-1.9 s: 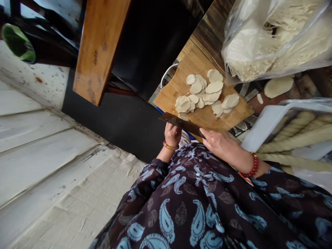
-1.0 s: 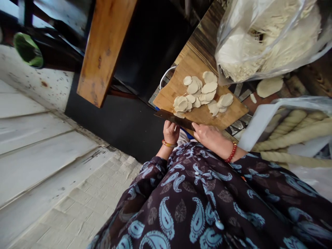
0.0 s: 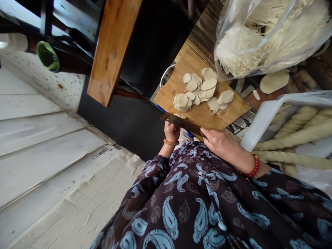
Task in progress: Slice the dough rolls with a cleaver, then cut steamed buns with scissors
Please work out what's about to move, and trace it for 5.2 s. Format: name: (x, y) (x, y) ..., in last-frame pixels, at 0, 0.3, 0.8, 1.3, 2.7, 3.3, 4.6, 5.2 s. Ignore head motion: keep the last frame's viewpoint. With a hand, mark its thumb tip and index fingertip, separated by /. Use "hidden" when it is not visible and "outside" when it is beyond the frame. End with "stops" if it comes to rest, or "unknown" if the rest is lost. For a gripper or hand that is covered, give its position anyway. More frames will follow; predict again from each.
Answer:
cleaver: (184, 124) (183, 124) (181, 121) (179, 119) (184, 124) (183, 124) (177, 119) (183, 117)
right hand: (205, 138)/(201, 129) (204, 138)/(201, 129) (200, 135)/(198, 128) (197, 131)/(195, 126) (205, 137)/(201, 129) (203, 138)/(199, 130) (195, 131)/(195, 126) (203, 129)/(200, 124)

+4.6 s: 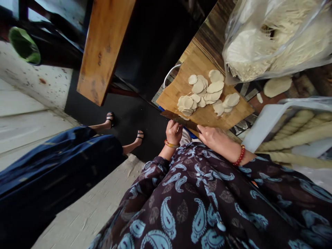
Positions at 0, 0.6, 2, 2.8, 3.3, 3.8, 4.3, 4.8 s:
cleaver: (182, 121) (189, 120) (186, 125) (182, 122) (191, 118) (187, 127) stops
right hand: (201, 134)/(199, 128) (209, 132)/(205, 126) (206, 139)/(203, 131) (201, 134)/(199, 128) (210, 133)/(206, 127) (208, 142)/(204, 134) (207, 143)/(204, 134) (206, 141)/(203, 133)

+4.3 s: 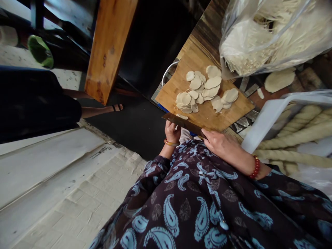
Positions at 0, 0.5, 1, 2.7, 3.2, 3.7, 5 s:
cleaver: (185, 124) (183, 123) (181, 122) (185, 122) (185, 126) (184, 125) (178, 121)
right hand: (204, 140)/(201, 131) (203, 137)/(200, 129) (201, 135)/(199, 128) (207, 135)/(202, 129) (206, 140)/(202, 131) (205, 140)/(202, 130) (197, 132)/(197, 128)

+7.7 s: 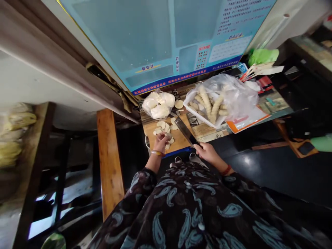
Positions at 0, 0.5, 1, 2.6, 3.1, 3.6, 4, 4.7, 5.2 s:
cleaver: (186, 131) (203, 139) (210, 132) hidden (198, 114) (198, 113) hidden hidden hidden
left hand: (170, 134)/(167, 134) (179, 143)/(173, 140) (185, 129)/(183, 126) unknown
right hand: (195, 144)/(196, 150) (212, 155)/(210, 155) (208, 147)/(209, 146) unknown

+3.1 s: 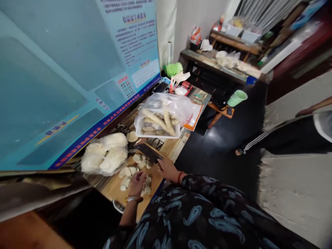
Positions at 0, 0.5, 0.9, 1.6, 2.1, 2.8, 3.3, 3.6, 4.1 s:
envelope-print paper mat with striped border: (250, 69) (250, 69) (250, 69) (250, 69) (250, 69) (250, 69) (242, 66) (245, 64) (246, 65)
left hand: (144, 173)/(143, 173) (169, 155)/(166, 153) (236, 124)/(234, 121) (260, 89)/(258, 91) (265, 78)/(263, 78) (245, 63)/(242, 63) (248, 68)/(243, 69) (251, 68)/(246, 69) (252, 68)/(247, 68)

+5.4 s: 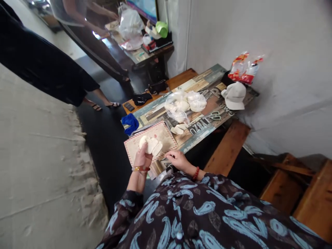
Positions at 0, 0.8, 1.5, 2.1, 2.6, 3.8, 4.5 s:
envelope-print paper mat with striped border: (150, 144) (161, 125) (155, 135) (153, 137) (151, 139) (153, 137) (151, 134)
green-handled scissors: (212, 98) (212, 98) (212, 98) (212, 98) (212, 98) (212, 98) (206, 108)
left hand: (146, 142)/(149, 139) (178, 126)/(178, 130) (165, 138)/(166, 140) unknown
right hand: (167, 156)/(164, 158) (179, 132)/(178, 134) (185, 120)/(184, 118) (183, 119)/(181, 121) (190, 109)/(188, 109) (205, 119)/(202, 118) (215, 122)/(211, 119)

